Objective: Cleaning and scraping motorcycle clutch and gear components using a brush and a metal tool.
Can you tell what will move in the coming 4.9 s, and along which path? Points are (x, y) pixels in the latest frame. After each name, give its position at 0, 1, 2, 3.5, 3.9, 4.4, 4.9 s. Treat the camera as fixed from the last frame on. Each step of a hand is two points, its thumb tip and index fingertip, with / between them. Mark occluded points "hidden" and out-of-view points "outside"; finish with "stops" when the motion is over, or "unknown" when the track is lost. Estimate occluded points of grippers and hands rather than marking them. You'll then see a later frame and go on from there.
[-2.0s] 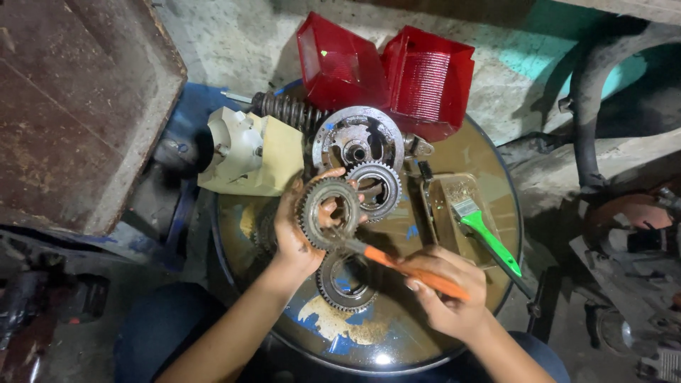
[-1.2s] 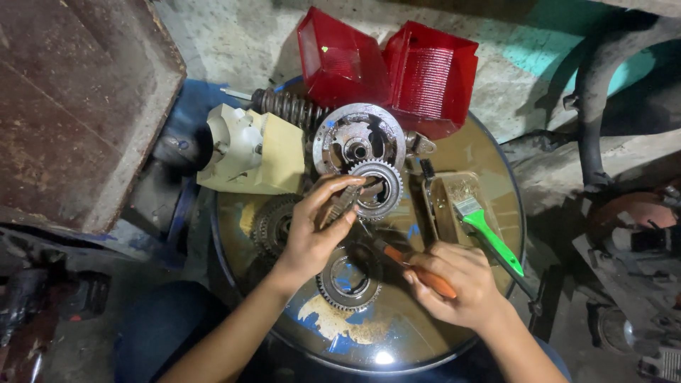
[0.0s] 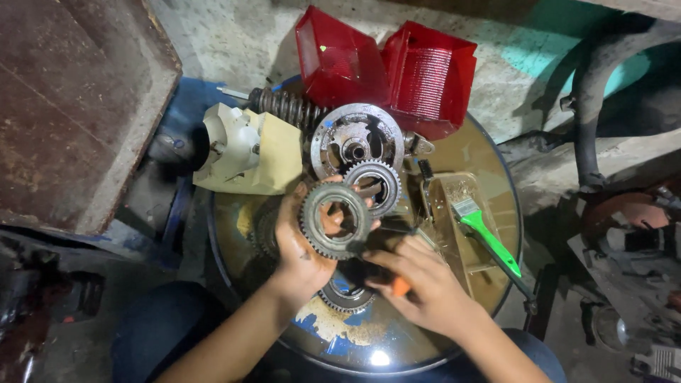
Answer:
toothed steel ring gear: (335, 220) (385, 247) (427, 224) (431, 220) (432, 220) (439, 220) (446, 218)
orange-handled brush: (402, 279) (444, 262) (504, 249) (504, 245) (506, 245) (515, 246) (524, 247)
left hand: (300, 188)/(339, 182) (347, 199)/(388, 217) (317, 178)/(373, 195) (366, 253)/(377, 214) (370, 261)/(378, 230) (373, 257)/(369, 236) (371, 256)/(358, 240)
right hand: (369, 285)/(365, 258) (424, 248)/(410, 252) (456, 233)/(463, 230) (461, 227)/(470, 225) (461, 225)/(471, 226) (469, 226)/(475, 227) (481, 229)/(485, 224)

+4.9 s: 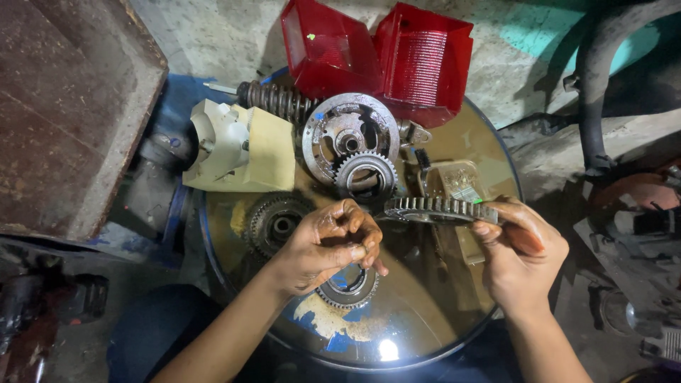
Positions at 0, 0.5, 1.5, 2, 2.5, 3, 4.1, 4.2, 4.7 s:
toothed steel ring gear: (442, 210) (445, 209) (443, 208) (442, 209) (427, 219) (374, 242) (345, 218) (344, 217) (334, 210)
orange-handled brush: (524, 237) (528, 237) (525, 236) (525, 237) (507, 241) (441, 248) (496, 213) (493, 213) (510, 200)
left hand: (361, 254)/(348, 237) (362, 254)/(351, 237) (363, 256)/(349, 237) (363, 254)/(347, 239) (347, 227)/(348, 215) (339, 199)/(398, 195) (304, 184)/(371, 192) (301, 183)/(370, 190) (295, 174)/(361, 176)
right hand: (478, 220)/(483, 214) (483, 219)/(486, 216) (480, 218)/(485, 215) (479, 218)/(482, 215) (458, 223)/(464, 219) (396, 246)/(400, 234) (489, 192)/(489, 181) (484, 194)/(490, 220) (526, 187)/(526, 205)

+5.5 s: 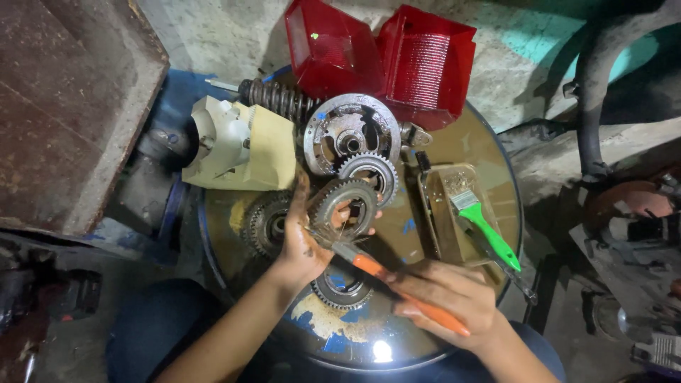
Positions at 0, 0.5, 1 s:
toothed steel ring gear: (344, 212) (337, 210) (329, 202)
orange-handled brush: (392, 279) (424, 242) (388, 273)
left hand: (303, 181)/(363, 183) (300, 176)/(346, 172) (287, 175)/(348, 169)
right hand: (394, 309)/(393, 281) (437, 259)/(430, 250) (401, 291)/(391, 273)

